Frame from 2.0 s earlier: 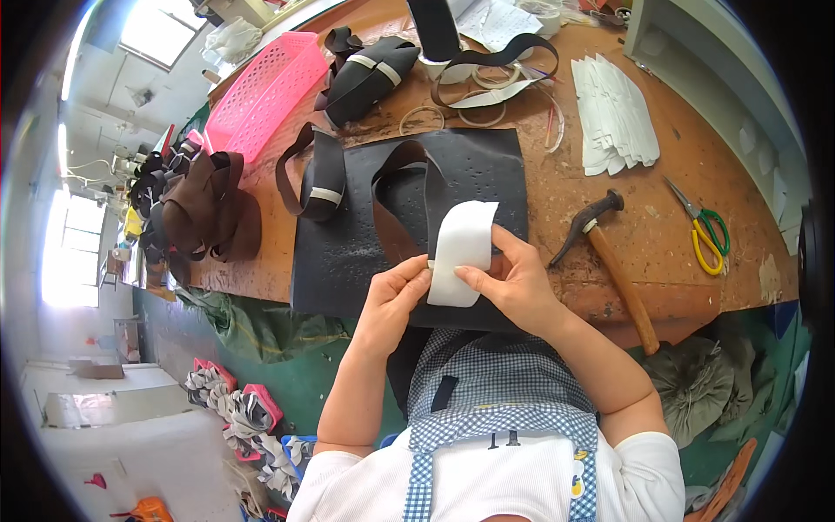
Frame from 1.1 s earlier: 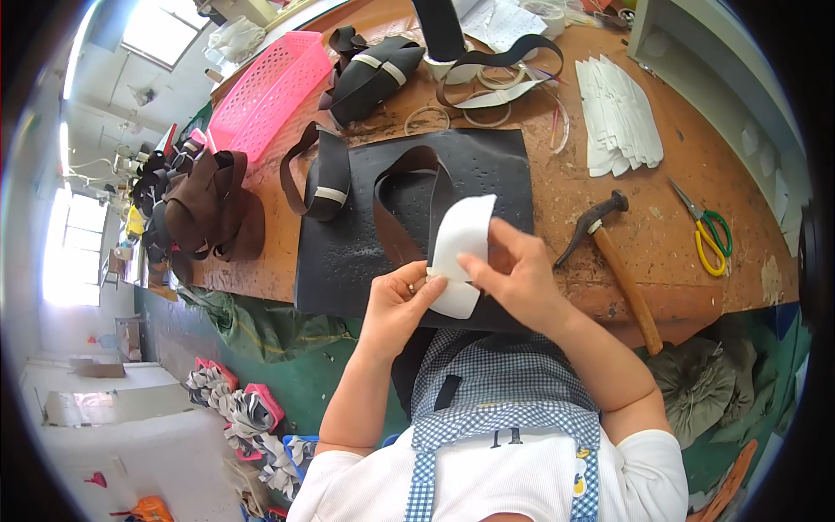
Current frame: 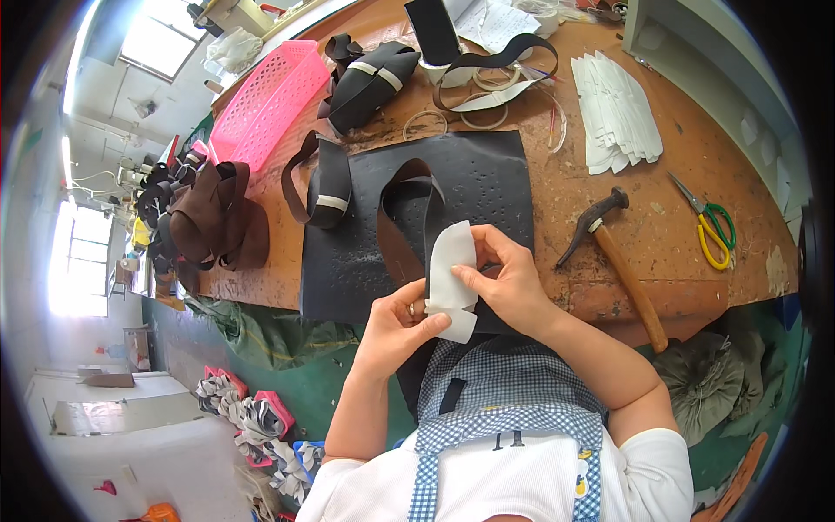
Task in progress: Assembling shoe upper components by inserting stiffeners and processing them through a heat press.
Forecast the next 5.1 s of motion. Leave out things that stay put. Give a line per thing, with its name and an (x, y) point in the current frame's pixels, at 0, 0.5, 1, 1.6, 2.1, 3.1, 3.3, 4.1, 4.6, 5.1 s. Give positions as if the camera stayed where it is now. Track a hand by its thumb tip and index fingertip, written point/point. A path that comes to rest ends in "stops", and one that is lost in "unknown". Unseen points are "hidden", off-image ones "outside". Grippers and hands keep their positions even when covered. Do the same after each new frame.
black and brown shoe upper loop: (411, 222) (412, 234) (416, 240) (436, 227) (491, 177) (480, 229) (486, 217) (504, 229) (495, 240) (473, 240)
white heel stiffener: (451, 284) (438, 293) (436, 298) (427, 290) (479, 220) (450, 272) (471, 274) (500, 292) (500, 305) (495, 277)
left hand: (447, 308)/(444, 277) (447, 303)/(446, 287) (446, 313)/(442, 280) (415, 301)/(409, 277) (461, 240)/(429, 234) (439, 264)/(440, 251) (458, 269)/(455, 257) (499, 288)/(491, 271) (477, 268)/(465, 252) (456, 245)/(468, 244)
right hand: (456, 270)/(457, 242) (451, 257)/(451, 235) (469, 238)/(474, 224) (502, 219)/(517, 161) (476, 265)/(474, 231) (472, 237)/(467, 260) (475, 306)/(472, 283) (495, 312)/(493, 288) (497, 313)/(494, 299) (498, 267)/(510, 294)

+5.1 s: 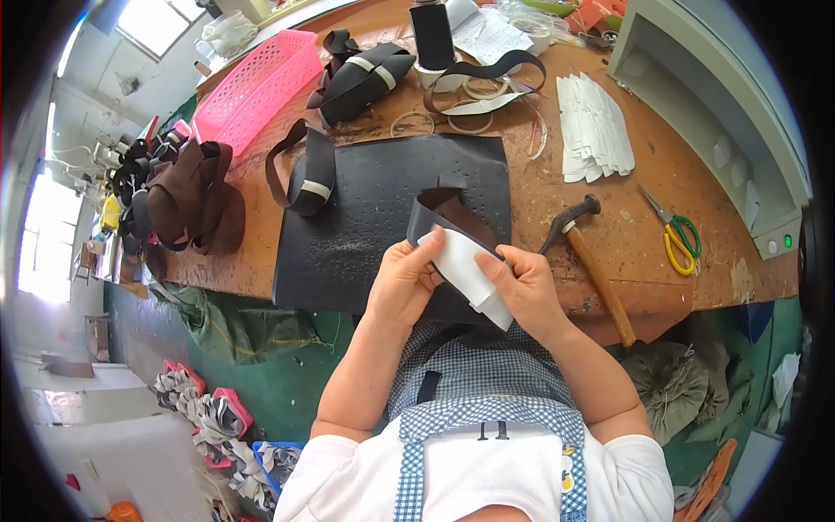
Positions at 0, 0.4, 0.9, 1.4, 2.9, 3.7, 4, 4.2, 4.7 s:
black and brown shoe upper loop: (455, 232) (447, 219) (427, 219) (395, 241) (459, 66) (492, 90) stops
white heel stiffener: (470, 274) (464, 253) (436, 253) (406, 273) (480, 101) (470, 106) stops
left hand: (438, 237)/(449, 238) (480, 278)/(484, 265) (448, 277)/(451, 263) (360, 235)/(371, 238) (410, 53)/(399, 17) (606, 202)/(614, 160) (609, 194)/(613, 170) (604, 186)/(610, 168) (600, 184)/(611, 169)
right hand: (479, 258)/(487, 286) (494, 219)/(484, 256) (466, 214)/(453, 252) (428, 270)/(452, 288) (525, 52)/(519, 61) (628, 181)/(625, 168) (629, 180)/(623, 169) (626, 183)/(621, 171) (630, 159)/(626, 151)

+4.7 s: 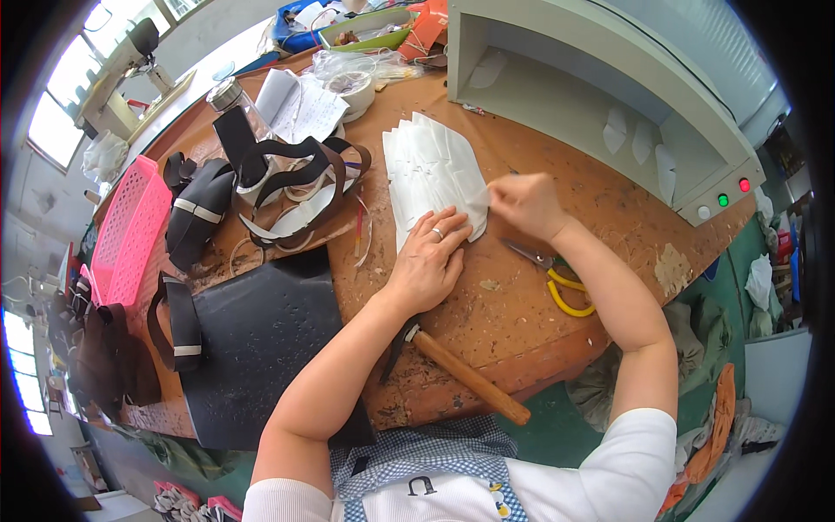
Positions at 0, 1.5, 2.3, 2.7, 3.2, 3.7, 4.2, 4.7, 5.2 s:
white heel stiffener: (478, 209) (523, 88) (536, 82) stops
white heel stiffener: hidden hidden hidden hidden (456, 176) (457, 175) (502, 179) (535, 330) (286, 476)
white heel stiffener: hidden hidden hidden hidden hidden (455, 177) (503, 180) (530, 334) (319, 420)
left hand: (456, 252)/(467, 228) (462, 268)/(468, 235) (450, 248)/(464, 233) (448, 247)/(464, 232) (449, 248)/(463, 236) (428, 157)/(426, 132) (431, 153)/(434, 133) (473, 182)/(497, 185) (316, 385)/(315, 364)
right hand: (494, 201)/(487, 192) (527, 81)/(526, 71) (500, 226)/(490, 213) (482, 176)/(484, 171) (429, 131)/(436, 128) (448, 128)/(451, 125) (556, 195)/(555, 196) (609, 305)/(623, 235) (349, 376)/(338, 370)

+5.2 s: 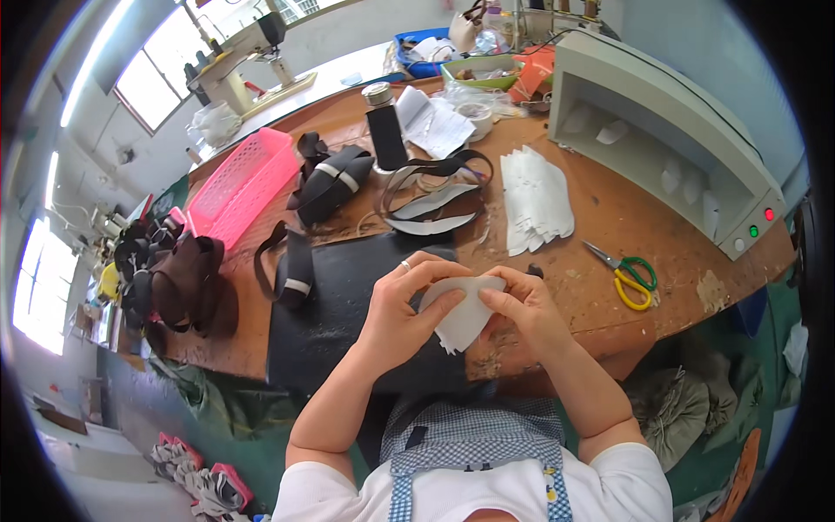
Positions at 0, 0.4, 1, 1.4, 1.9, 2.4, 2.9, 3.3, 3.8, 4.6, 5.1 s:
white heel stiffener: (463, 308) (448, 345) (607, 207) (642, 173) (627, 150) stops
white heel stiffener: (461, 312) (446, 350) (484, 396) (487, 325) (551, 249) (625, 160) (631, 153) (647, 162) stops
white heel stiffener: (575, 120) (575, 120) (575, 120) (575, 120) (575, 120) (575, 120) (575, 120) (575, 114) (575, 115) (515, 259) (385, 324)
left hand: (456, 294)/(462, 275) (450, 310)/(448, 295) (458, 459)/(461, 438) (477, 281)/(480, 275) (544, 219)/(543, 217) (564, 268)/(565, 262) (566, 279)/(566, 274) (564, 278)/(564, 273) (567, 278)/(566, 273) (518, 214)/(508, 202) (363, 338)/(374, 327)
right hand: (484, 289)/(471, 291) (470, 312)/(462, 311) (636, 183)/(630, 181) (656, 150)/(657, 141) (611, 151)/(597, 153) (627, 164)/(625, 160) (638, 151)/(648, 140) (569, 138)/(568, 134) (566, 135)/(568, 136) (534, 192)/(521, 183) (444, 311)/(406, 312)

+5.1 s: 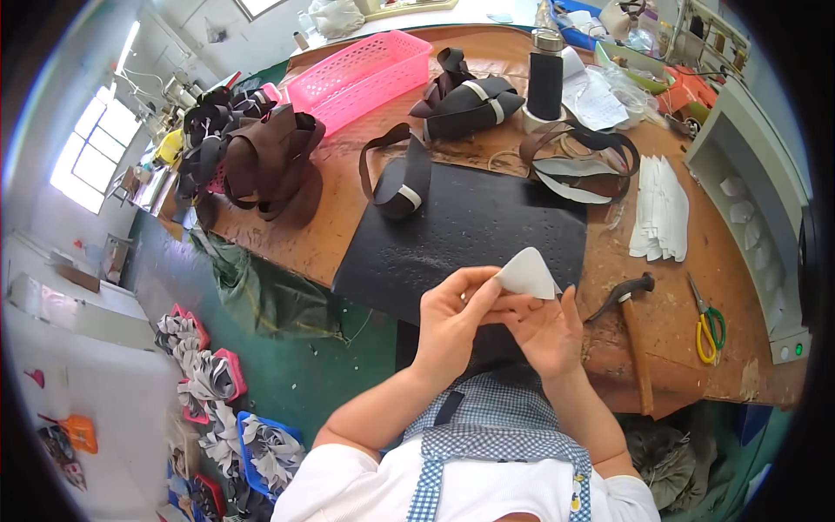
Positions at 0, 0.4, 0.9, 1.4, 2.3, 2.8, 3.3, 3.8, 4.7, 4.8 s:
white heel stiffener: (528, 275) (454, 282) (497, 291) (515, 282) (501, 271) (500, 272) (491, 276) (490, 278) (459, 298) (457, 299)
black and brown shoe upper loop: (397, 171) (397, 171) (397, 163) (448, 231) (451, 232) (449, 231) (445, 235) (443, 235) (434, 250) (433, 250)
left hand: (495, 281)/(507, 273) (422, 284)/(431, 276) (402, 169)/(385, 151) (460, 277)/(462, 267) (467, 281)/(472, 270) (464, 281)/(471, 271) (459, 299)/(459, 281) (450, 299)/(451, 283) (447, 314)/(448, 295) (447, 315)/(447, 295)
right hand: (571, 284)/(531, 268) (469, 367)/(462, 348) (495, 289)/(478, 289) (505, 303)/(500, 283) (492, 291)/(495, 265) (489, 291)/(491, 264) (483, 283)/(485, 266) (479, 279)/(482, 263) (464, 280)/(468, 270) (465, 278)/(470, 270)

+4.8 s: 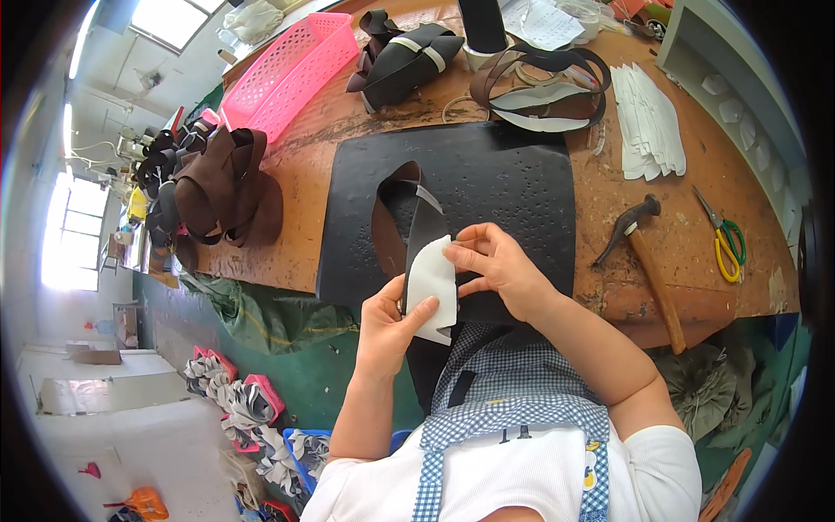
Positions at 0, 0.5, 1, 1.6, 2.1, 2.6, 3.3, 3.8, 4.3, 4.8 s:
white heel stiffener: (433, 290) (436, 294) (462, 269) (481, 233) (462, 261) (493, 313) (468, 279) (481, 286) (495, 290) (508, 294)
black and brown shoe upper loop: (408, 228) (424, 231) (452, 199) (479, 177) (494, 220) (474, 217) (490, 220) (496, 222) (499, 227) (496, 234)
left hand: (437, 299)/(434, 276) (432, 306)/(426, 290) (433, 269)/(455, 251) (453, 226)/(437, 224) (461, 250)/(464, 236) (513, 334)/(511, 319) (465, 264)/(456, 256) (480, 267)/(470, 258) (492, 273)/(471, 246) (509, 270)/(504, 254)
right hand: (446, 254)/(452, 240) (460, 248)/(467, 207) (481, 274)/(462, 220) (490, 262)/(481, 235) (481, 281)/(470, 258) (479, 228)/(473, 246) (484, 318)/(475, 280) (494, 308)/(483, 291) (501, 315)/(491, 289) (511, 286)/(508, 287)

